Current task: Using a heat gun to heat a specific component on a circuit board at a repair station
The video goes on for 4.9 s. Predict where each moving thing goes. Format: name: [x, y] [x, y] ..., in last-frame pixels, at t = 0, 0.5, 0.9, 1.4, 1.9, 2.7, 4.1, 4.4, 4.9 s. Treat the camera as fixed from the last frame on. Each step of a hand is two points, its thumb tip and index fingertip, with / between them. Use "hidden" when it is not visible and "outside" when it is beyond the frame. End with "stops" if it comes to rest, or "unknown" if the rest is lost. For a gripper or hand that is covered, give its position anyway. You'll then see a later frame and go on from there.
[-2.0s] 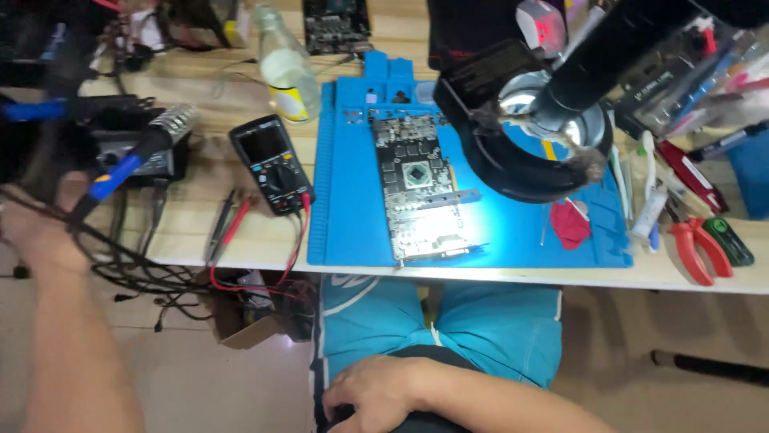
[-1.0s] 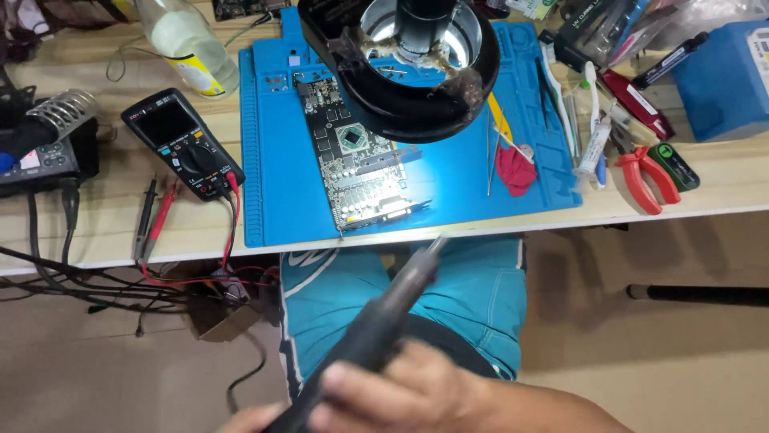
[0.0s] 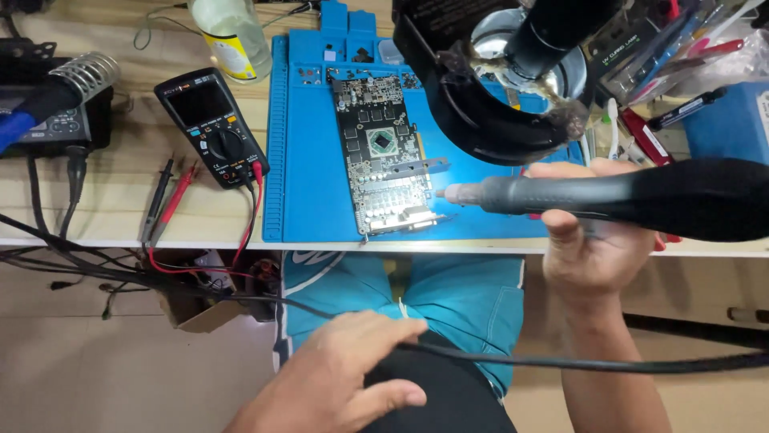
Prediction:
black and gray heat gun: [619, 196] [587, 183] [573, 181] [574, 173] [568, 173] [570, 173] [561, 173] [559, 182] [545, 182]
left hand: [419, 387]/[426, 325] [354, 239]/[355, 225] [355, 185]/[361, 179] [358, 191]/[361, 186] stops
right hand: [556, 221]/[550, 178] [515, 197]/[549, 163] [502, 198]/[528, 169] [507, 191]/[518, 168] [500, 191]/[526, 157] [505, 184]/[530, 162] [501, 190]/[523, 161] [498, 197]/[529, 158] [492, 193]/[522, 155]

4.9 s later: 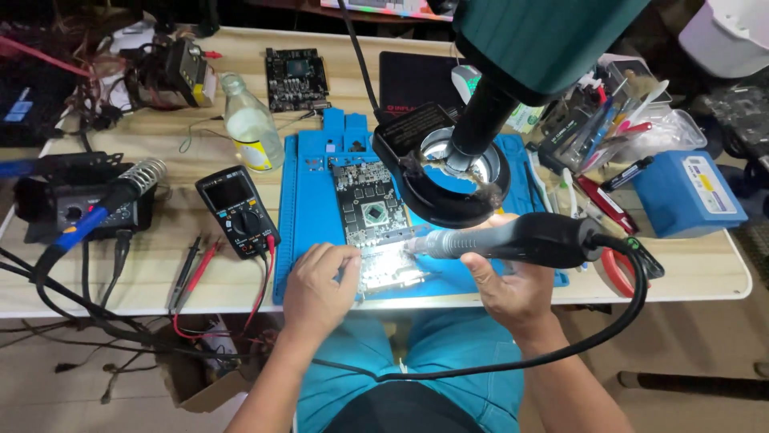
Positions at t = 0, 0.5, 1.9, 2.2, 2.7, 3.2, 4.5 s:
black and gray heat gun: [505, 241] [502, 239] [491, 251] [482, 254] [483, 255] [475, 259] [490, 247]
right hand: [464, 252]/[484, 220] [462, 255]/[477, 234] [450, 265]/[464, 250] [446, 267]/[458, 250] [441, 267]/[459, 248] [433, 272]/[451, 251] [451, 263]/[462, 247]

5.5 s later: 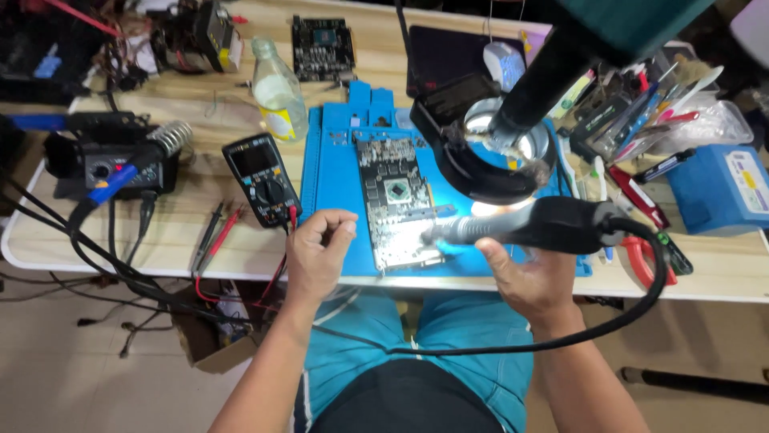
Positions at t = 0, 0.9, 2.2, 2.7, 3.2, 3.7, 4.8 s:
black and gray heat gun: [523, 225] [537, 220] [541, 222] [534, 221] [532, 218] [525, 221] [525, 219]

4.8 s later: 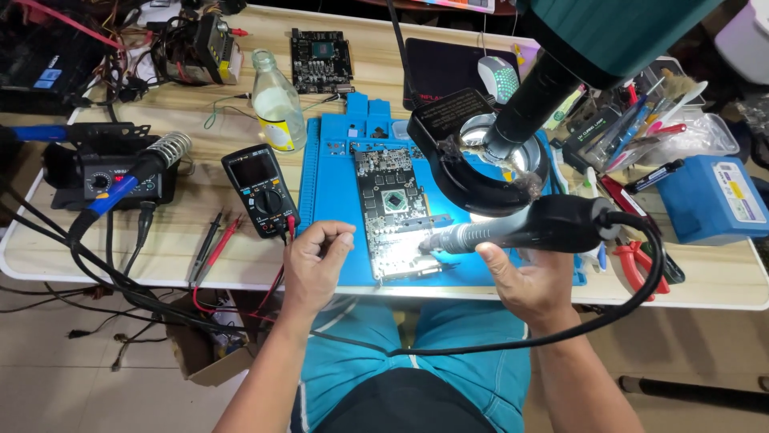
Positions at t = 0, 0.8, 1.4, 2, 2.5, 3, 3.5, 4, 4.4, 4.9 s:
black and gray heat gun: [520, 229] [526, 225] [527, 224] [533, 224] [533, 227] [530, 228] [525, 229] [534, 228] [537, 230] [527, 238]
right hand: [480, 237]/[490, 231] [489, 239]/[497, 226] [489, 239]/[496, 227] [497, 240]/[504, 224] [491, 241]/[502, 224] [486, 241]/[495, 226] [486, 240]/[494, 223] [492, 241]/[505, 223] [493, 242]/[505, 226] [484, 247]/[503, 223]

